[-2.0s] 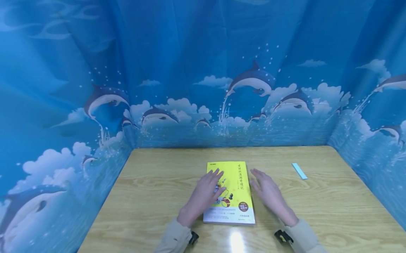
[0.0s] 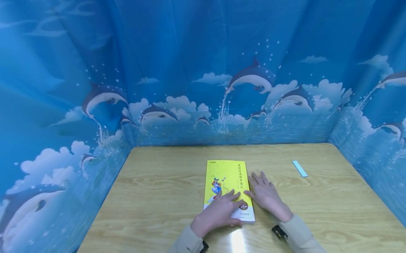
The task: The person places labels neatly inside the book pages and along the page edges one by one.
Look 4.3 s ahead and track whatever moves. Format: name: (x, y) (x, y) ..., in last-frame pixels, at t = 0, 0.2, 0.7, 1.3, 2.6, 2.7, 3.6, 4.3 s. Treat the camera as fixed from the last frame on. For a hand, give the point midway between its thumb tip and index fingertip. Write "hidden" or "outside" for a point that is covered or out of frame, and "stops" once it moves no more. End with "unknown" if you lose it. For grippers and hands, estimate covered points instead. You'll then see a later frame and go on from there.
yellow paperback book: (228, 190) (228, 190) (229, 190) (227, 188) (226, 188) (226, 188) (223, 190) (214, 189)
left hand: (244, 215) (244, 216) (244, 213) (238, 205) (233, 202) (233, 201) (212, 166) (198, 179)
right hand: (247, 185) (246, 185) (247, 184) (245, 178) (229, 179) (229, 179) (215, 181) (207, 194)

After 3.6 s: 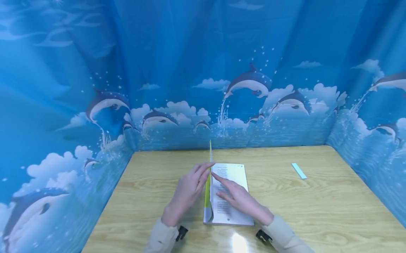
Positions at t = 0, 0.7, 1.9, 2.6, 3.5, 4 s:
yellow paperback book: (223, 191) (215, 191) (210, 192) (210, 193) (212, 194) (214, 194)
left hand: (212, 168) (198, 181) (198, 187) (216, 194) (217, 195) unknown
right hand: (215, 183) (207, 196) (222, 201) (224, 198) (230, 197) (232, 197)

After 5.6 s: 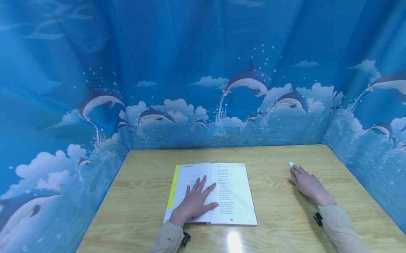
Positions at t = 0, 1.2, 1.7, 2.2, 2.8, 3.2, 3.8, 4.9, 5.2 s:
light blue sticky label pad: (294, 168) (289, 169) (286, 170) (283, 172) (280, 174) (277, 175) (274, 177) (275, 181) (275, 181)
right hand: (291, 173) (285, 176) (283, 178) (280, 180) (275, 182) (272, 184) (270, 185) (276, 181) (276, 182)

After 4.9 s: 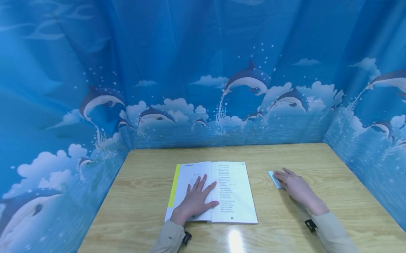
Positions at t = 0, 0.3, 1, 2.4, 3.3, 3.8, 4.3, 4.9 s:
light blue sticky label pad: (275, 180) (275, 180) (269, 182) stops
right hand: (276, 179) (276, 180) (270, 184) (266, 185) (266, 177) stops

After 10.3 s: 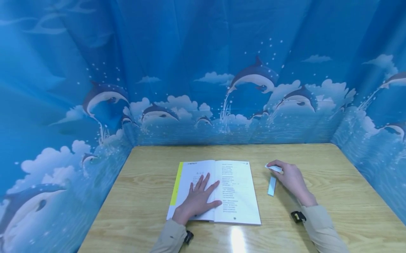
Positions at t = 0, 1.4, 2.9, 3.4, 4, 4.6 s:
single light blue sticky label: (274, 168) (263, 166) (249, 169) (248, 168) (248, 167) (252, 169)
right hand: (269, 168) (256, 166) (246, 169) (246, 169) (247, 168) (251, 162)

